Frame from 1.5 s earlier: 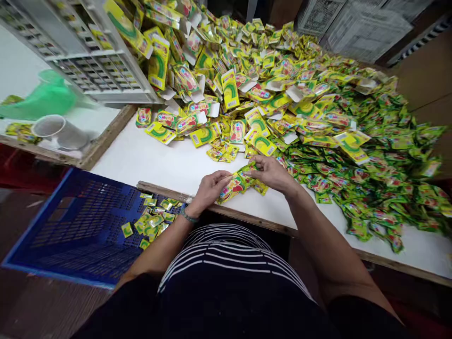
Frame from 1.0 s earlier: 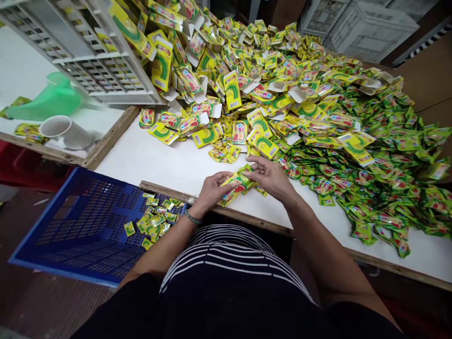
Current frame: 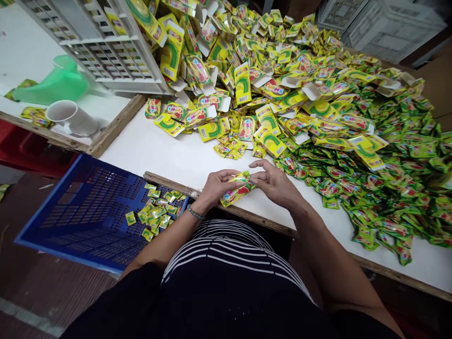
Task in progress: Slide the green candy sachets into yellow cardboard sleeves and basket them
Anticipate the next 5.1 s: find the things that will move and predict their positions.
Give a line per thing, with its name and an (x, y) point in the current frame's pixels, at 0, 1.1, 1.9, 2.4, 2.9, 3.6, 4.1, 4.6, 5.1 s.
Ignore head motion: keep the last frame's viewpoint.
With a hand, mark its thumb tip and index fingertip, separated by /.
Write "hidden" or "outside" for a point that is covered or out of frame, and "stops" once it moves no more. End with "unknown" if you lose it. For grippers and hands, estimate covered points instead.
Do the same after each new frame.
yellow cardboard sleeve: (236, 189) (236, 185) (241, 192) (240, 194) (167, 199) hidden hidden hidden hidden
yellow cardboard sleeve: (271, 142) (271, 142) (271, 142) (271, 142) (271, 142) (271, 142) (271, 142) (271, 142) (272, 153)
green candy sachet: hidden hidden hidden hidden hidden (282, 167) (271, 169) (280, 167) (291, 165)
left hand: (246, 184)/(241, 174) (245, 183)/(234, 165) (248, 184)/(237, 172) (249, 183)/(240, 171) (188, 189)/(181, 183) (268, 178)/(262, 172) (280, 172)/(265, 166) (274, 153)/(262, 157) (273, 147)/(263, 152)

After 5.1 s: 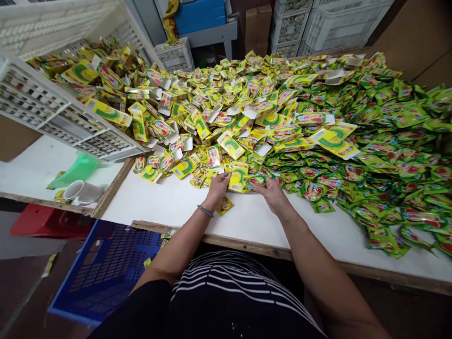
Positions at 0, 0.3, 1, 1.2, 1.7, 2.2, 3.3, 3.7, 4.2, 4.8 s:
yellow cardboard sleeve: (237, 177) (232, 187) (232, 195) (233, 196) (233, 196) (234, 195) (231, 195) (232, 187) (231, 195) (234, 197)
green candy sachet: (258, 183) (253, 182) (267, 176) (257, 182) (255, 186) (255, 188) hidden hidden hidden hidden
left hand: (236, 171)/(234, 177) (239, 180)/(238, 185) (242, 190)/(233, 191) (245, 190)/(234, 190) (245, 194)/(238, 189) (243, 194)/(242, 186) (241, 190)/(236, 183) (236, 183)/(230, 172) (236, 185)/(231, 178) (238, 188)/(232, 181)
right hand: (250, 182)/(250, 177) (245, 185)/(245, 178) (260, 174)/(261, 174) (250, 182)/(252, 181) (247, 188)/(247, 186) (249, 191)/(245, 188) unknown

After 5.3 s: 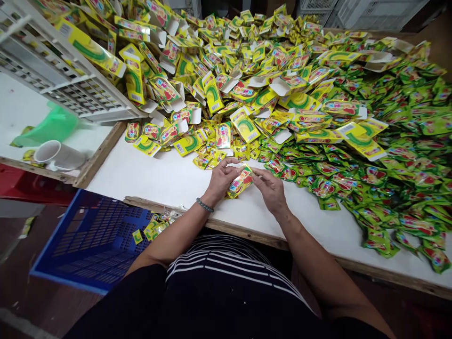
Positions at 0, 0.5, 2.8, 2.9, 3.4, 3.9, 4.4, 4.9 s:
yellow cardboard sleeve: (239, 182) (173, 198) hidden hidden hidden hidden hidden hidden
yellow cardboard sleeve: (244, 124) (244, 124) (240, 116) (237, 126) (244, 166) (245, 172) (247, 172) (246, 176)
green candy sachet: hidden (272, 168) (270, 157) (268, 158) (267, 161) (266, 163) (266, 166) (258, 163)
left hand: (246, 170)/(239, 164) (185, 193)/(181, 186) (252, 131)/(241, 112) (243, 136)/(237, 121) (245, 163)/(239, 158) (251, 169)/(246, 161) (251, 168)/(249, 160) (257, 176)/(252, 167)
right hand: (249, 178)/(245, 168) (272, 167)/(267, 163) (269, 154)/(269, 152) (266, 155)/(266, 152) unknown

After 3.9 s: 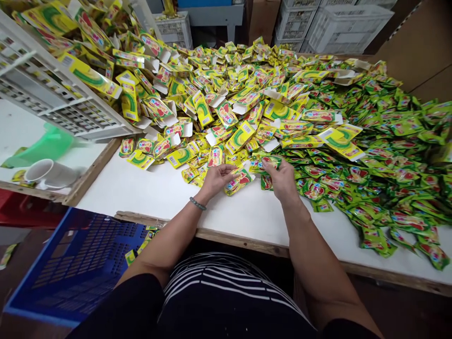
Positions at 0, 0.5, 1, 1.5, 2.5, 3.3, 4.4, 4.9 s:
yellow cardboard sleeve: (238, 180) (240, 180) (239, 183) (235, 175) (237, 183) (236, 183) (223, 190) hidden
green candy sachet: (267, 183) (267, 183) (267, 183) (267, 183) (267, 183) (267, 183) (267, 183) (257, 188)
left hand: (243, 177)/(238, 170) (243, 175)/(240, 168) (248, 182)/(244, 175) (241, 166)/(232, 158) (241, 171)/(234, 165) (241, 171)/(237, 167) (230, 180)/(227, 174) (187, 185)/(183, 185)

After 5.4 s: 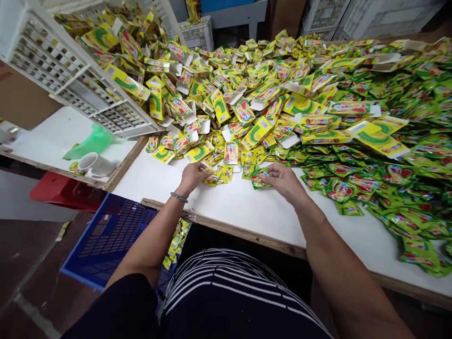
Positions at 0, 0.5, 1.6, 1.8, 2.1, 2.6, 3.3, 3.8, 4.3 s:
yellow cardboard sleeve: (231, 153) (231, 153) (231, 153) (231, 153) (233, 150) (233, 164) (251, 172) (249, 176) (246, 178)
green candy sachet: (266, 179) (256, 173) (263, 166) (259, 170) (260, 168) (271, 163) (279, 159) (270, 167) (262, 166)
left hand: (216, 172)/(209, 171) (252, 166)/(240, 170) (258, 171)/(246, 174) (254, 171)/(244, 175) (242, 154)/(225, 147) (224, 162)/(235, 148) (255, 167)/(249, 171) (256, 172)/(251, 170) (255, 175)/(254, 167)

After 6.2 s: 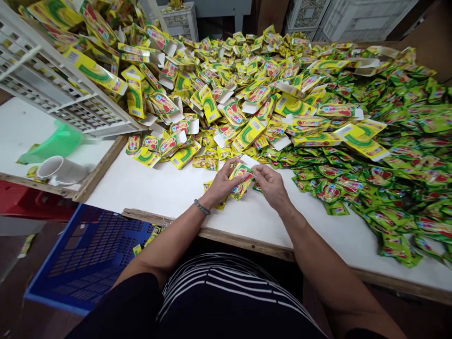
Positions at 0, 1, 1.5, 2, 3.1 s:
yellow cardboard sleeve: (240, 180) (243, 186) (243, 187) (216, 188) hidden
small green sachet: (266, 188) (266, 188) (266, 188) (266, 188) (253, 179)
right hand: (251, 170)/(248, 171) (253, 177)/(253, 175) (252, 175)/(247, 174) (267, 167)/(263, 165) (248, 174)/(251, 172)

